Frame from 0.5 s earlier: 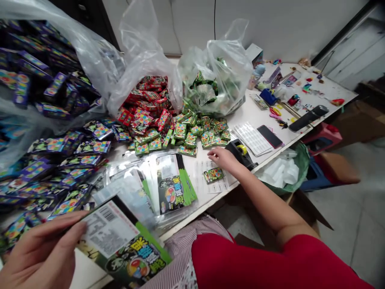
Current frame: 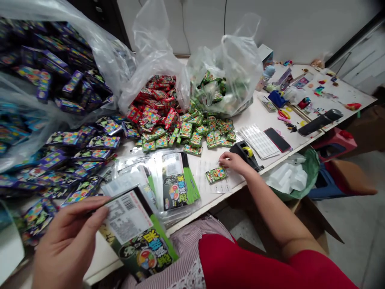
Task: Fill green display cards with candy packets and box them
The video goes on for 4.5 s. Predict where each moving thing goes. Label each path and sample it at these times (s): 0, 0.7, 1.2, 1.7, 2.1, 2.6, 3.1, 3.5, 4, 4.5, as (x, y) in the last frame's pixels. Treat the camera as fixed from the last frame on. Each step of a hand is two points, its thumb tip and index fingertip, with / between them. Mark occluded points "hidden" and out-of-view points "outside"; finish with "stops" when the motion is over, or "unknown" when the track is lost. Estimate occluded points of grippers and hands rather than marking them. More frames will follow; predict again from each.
green and black display card: (137, 234) (125, 255) (129, 251) (139, 215) (143, 201) (148, 199) (118, 202) (117, 206) (122, 210) (120, 210)
green candy packet: hidden hidden hidden (197, 138) (197, 131) (169, 161) (172, 165) (155, 184) stops
left hand: (109, 206)/(104, 203) (100, 216)/(104, 215) (109, 212)/(101, 204) unknown
right hand: (219, 159)/(220, 162) (111, 201)/(120, 201) (106, 210)/(114, 209) (194, 146)/(193, 139) (202, 134)/(200, 132) (178, 162)/(181, 158) (174, 174)/(167, 155) (167, 191)/(140, 180) (161, 197)/(134, 179) (163, 202)/(136, 180)

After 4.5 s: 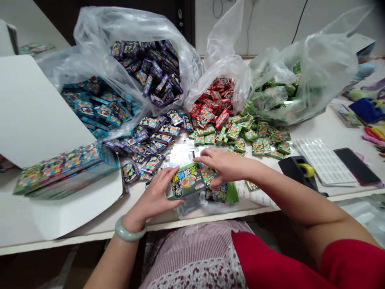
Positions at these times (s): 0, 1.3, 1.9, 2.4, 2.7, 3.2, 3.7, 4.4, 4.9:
green and black display card: (179, 183) (170, 176) (167, 181) (168, 181) (175, 183) (176, 187) (172, 183) (155, 186) (167, 185)
red candy packet: hidden (220, 117) (222, 151) (221, 162) (217, 159) (205, 179) (193, 170) hidden hidden
purple candy packet: hidden hidden hidden hidden hidden hidden hidden (175, 129) (212, 161)
left hand: (182, 199)/(181, 168) (174, 187)/(162, 162) (175, 192)/(161, 165) (176, 194)/(163, 167) (180, 196)/(171, 168) (181, 202)/(175, 171) (179, 198)/(168, 169) (161, 198)/(143, 173) (172, 198)/(161, 171)
right hand: (211, 189)/(194, 163) (220, 117)/(223, 110) (221, 143)/(222, 141) (218, 164)/(214, 149) (221, 171)/(208, 151) (213, 186)/(194, 171) (192, 179)/(184, 163) (173, 130)/(178, 123) (212, 161)/(209, 148)

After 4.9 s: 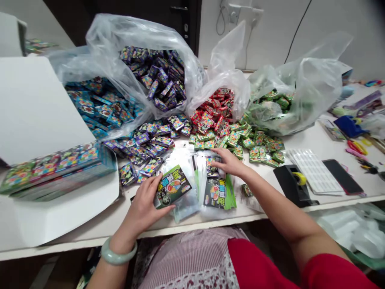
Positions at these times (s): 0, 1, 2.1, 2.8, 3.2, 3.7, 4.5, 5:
green and black display card: (167, 189) (168, 189) (138, 201) (144, 203) (150, 202) (165, 201) (184, 213) (188, 212)
purple candy packet: (212, 166) (189, 175) hidden hidden hidden hidden hidden hidden
blue candy packet: hidden hidden (116, 124) (179, 173) (184, 168) (189, 185) (180, 180) (184, 183)
left hand: (172, 202)/(163, 174) (174, 206)/(164, 176) (144, 217)/(121, 187) (152, 216)/(137, 187) (158, 216)/(144, 186) (170, 219)/(161, 184) (175, 201)/(158, 180) (177, 204)/(171, 187)
right hand: (213, 166)/(210, 154) (189, 187)/(178, 160) (121, 115)/(120, 110) (189, 186)/(173, 161) (189, 180)/(176, 160) (195, 198)/(173, 178) (192, 183)/(197, 167) (198, 186)/(197, 180)

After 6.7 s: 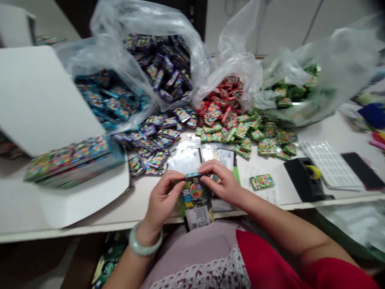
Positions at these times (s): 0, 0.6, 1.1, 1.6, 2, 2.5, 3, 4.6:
green and black display card: (196, 201) (203, 193) (204, 194) (198, 199) (195, 198) (196, 203) (64, 150) (57, 153)
green and black display card: (188, 162) (188, 162) (188, 162) (188, 162) (188, 162) (188, 162) (188, 162) (176, 183)
left hand: (181, 183)/(183, 179) (183, 176)/(181, 169) (189, 175)/(187, 171) (188, 176)/(189, 177) (194, 176)/(188, 174) (190, 200)/(189, 186) (61, 155)/(72, 141) (180, 168)/(178, 174)
right hand: (201, 178)/(199, 177) (260, 164)/(259, 164) (259, 161)/(259, 163) (197, 170)/(199, 172) (194, 168)/(198, 170) (195, 176)/(195, 179) (197, 180)/(198, 180) (189, 153)/(186, 139)

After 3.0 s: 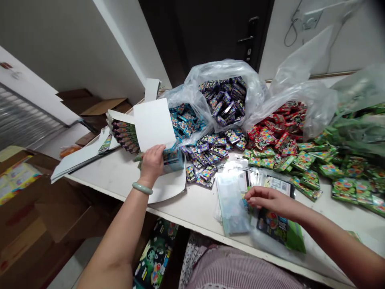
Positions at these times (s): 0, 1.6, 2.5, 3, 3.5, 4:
green and black display card: (233, 201) (228, 197) (217, 175) (233, 162) (224, 176) (236, 176)
left hand: (162, 155)/(167, 148) (234, 184)/(231, 190) (214, 167)/(215, 165) (227, 168)/(227, 158) (216, 171)/(217, 169) (227, 191)/(226, 183)
right hand: (249, 201)/(248, 202) (244, 172)/(241, 159) (228, 157)/(226, 149) (242, 161)/(240, 161) (232, 180)/(231, 165) (237, 178)/(236, 174)

